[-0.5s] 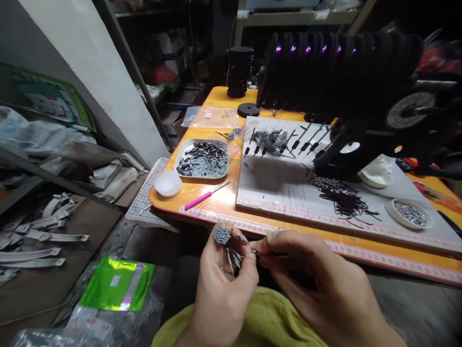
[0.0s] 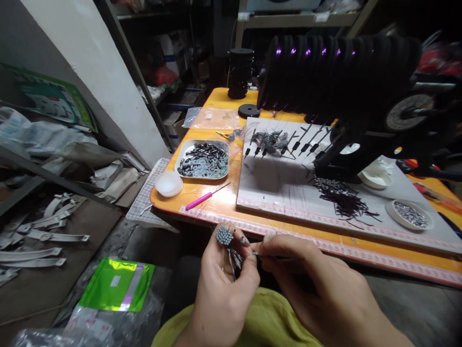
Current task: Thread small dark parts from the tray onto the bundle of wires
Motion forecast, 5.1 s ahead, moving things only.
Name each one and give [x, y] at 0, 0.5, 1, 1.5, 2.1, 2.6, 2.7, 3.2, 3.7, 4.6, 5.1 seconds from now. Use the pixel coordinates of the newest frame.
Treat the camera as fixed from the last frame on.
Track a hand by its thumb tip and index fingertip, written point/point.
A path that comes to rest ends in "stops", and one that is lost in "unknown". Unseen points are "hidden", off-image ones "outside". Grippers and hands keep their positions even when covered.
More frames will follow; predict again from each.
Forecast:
left hand: [252, 247]/[244, 243] [261, 253]/[250, 251] [262, 258]/[252, 254] [255, 256]/[248, 252] [251, 249]/[246, 250] [255, 250]/[244, 256] [257, 251]/[245, 259] [260, 250]/[245, 257] [257, 249]/[246, 255] [259, 251]/[242, 260] [260, 250]/[253, 250]
right hand: [275, 262]/[264, 260] [280, 264]/[259, 256] [283, 266]/[258, 256] [279, 269]/[256, 256] [277, 262]/[267, 243] [278, 258]/[269, 262] [278, 258]/[269, 261] [276, 258]/[267, 262] [278, 257]/[269, 260] [275, 262]/[266, 263] [276, 258]/[266, 255]

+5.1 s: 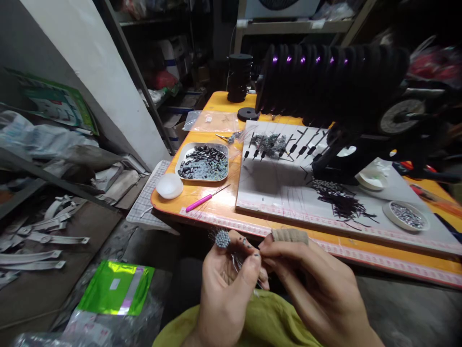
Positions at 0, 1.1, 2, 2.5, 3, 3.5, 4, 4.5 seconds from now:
bundle of gray-tipped wires: [227, 250] [238, 252] [239, 254] [241, 254] [241, 255] [239, 251] [223, 242] [225, 239]
left hand: [258, 251]/[252, 251] [263, 258]/[256, 262] [267, 259]/[259, 265] [267, 259]/[258, 265] [265, 258]/[258, 267] [261, 254]/[255, 261] [245, 238]/[241, 248] [243, 235]/[241, 237]
right hand: [274, 259]/[265, 256] [270, 258]/[266, 265] [273, 256]/[268, 266] [272, 261]/[273, 274] [272, 261]/[278, 277] [270, 257]/[272, 270] [271, 199]/[265, 196] [275, 214]/[269, 213]

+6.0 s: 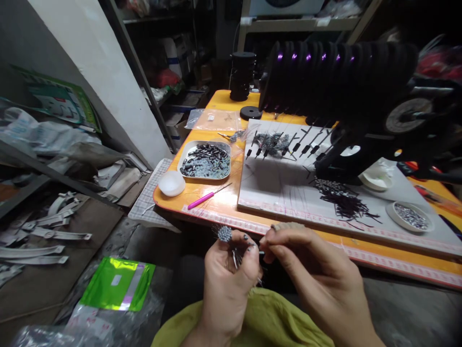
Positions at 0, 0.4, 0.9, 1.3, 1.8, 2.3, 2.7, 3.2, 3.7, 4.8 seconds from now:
left hand: [257, 242]/[253, 251] [264, 249]/[259, 249] [266, 244]/[259, 249] [264, 243]/[259, 250] [258, 245]/[253, 252] [259, 247]/[256, 255] [262, 251]/[257, 251] [272, 250]/[260, 251] [260, 240]/[251, 251] [261, 259]/[254, 253]
right hand: [274, 247]/[270, 245] [273, 251]/[270, 246] [272, 252]/[272, 244] [272, 255]/[271, 246] [272, 253]/[269, 252] [270, 254]/[270, 255] [272, 252]/[272, 257] [272, 252]/[273, 258] [276, 248]/[273, 245] [269, 257]/[272, 252]

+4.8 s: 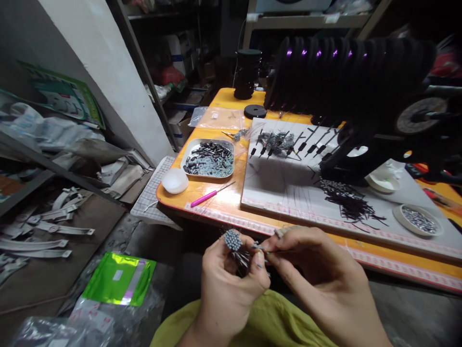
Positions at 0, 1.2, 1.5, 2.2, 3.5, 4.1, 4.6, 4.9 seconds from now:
left hand: [265, 258]/[257, 252] [258, 258]/[258, 257] [259, 257]/[259, 258] [258, 257]/[254, 253] [261, 253]/[253, 251] [256, 247]/[250, 252] stops
right hand: [273, 256]/[277, 251] [280, 260]/[275, 259] [282, 259]/[273, 259] [278, 256]/[280, 248] [275, 258]/[283, 252] [271, 254]/[283, 251] [272, 254]/[285, 253] [274, 254]/[289, 252]

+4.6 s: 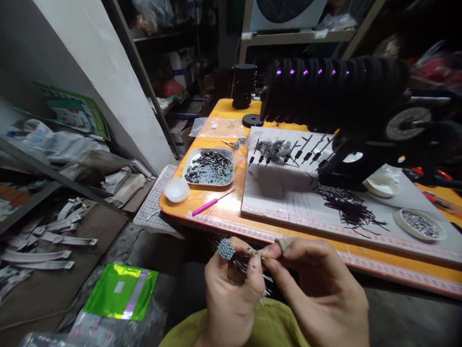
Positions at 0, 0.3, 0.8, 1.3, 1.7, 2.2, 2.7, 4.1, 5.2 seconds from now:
bundle of gray-tipped wires: [232, 257] [232, 257] [235, 259] [236, 260] [230, 256] [234, 257] [235, 257] [245, 260] [243, 259]
left hand: [257, 255]/[252, 260] [256, 252]/[249, 259] [255, 258]/[252, 262] [256, 261]/[251, 263] [259, 254]/[250, 263] [261, 255]/[251, 263] [261, 255]/[255, 261] [269, 262]/[262, 266] [265, 257]/[256, 265]
right hand: [271, 262]/[284, 260] [273, 262]/[287, 260] [275, 264]/[288, 263] [273, 266]/[287, 264] [272, 265]/[283, 251] [276, 264]/[285, 256] [275, 267]/[280, 245] [279, 267]/[272, 273] [281, 268]/[273, 266]

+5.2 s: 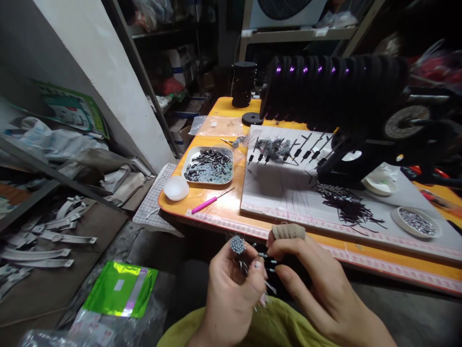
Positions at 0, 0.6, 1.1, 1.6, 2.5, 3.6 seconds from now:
bundle of gray-tipped wires: [242, 256] [247, 258] [246, 258] [245, 257] [261, 257] [313, 279]
left hand: [264, 254]/[255, 261] [270, 260]/[262, 265] [269, 258]/[259, 264] [267, 255]/[258, 261] [271, 263]/[257, 242] [324, 308]/[316, 316]
right hand: [280, 265]/[271, 263] [278, 264]/[277, 274] [276, 267]/[277, 276] [276, 259]/[272, 271] [277, 272]/[259, 257] [314, 288]/[309, 304]

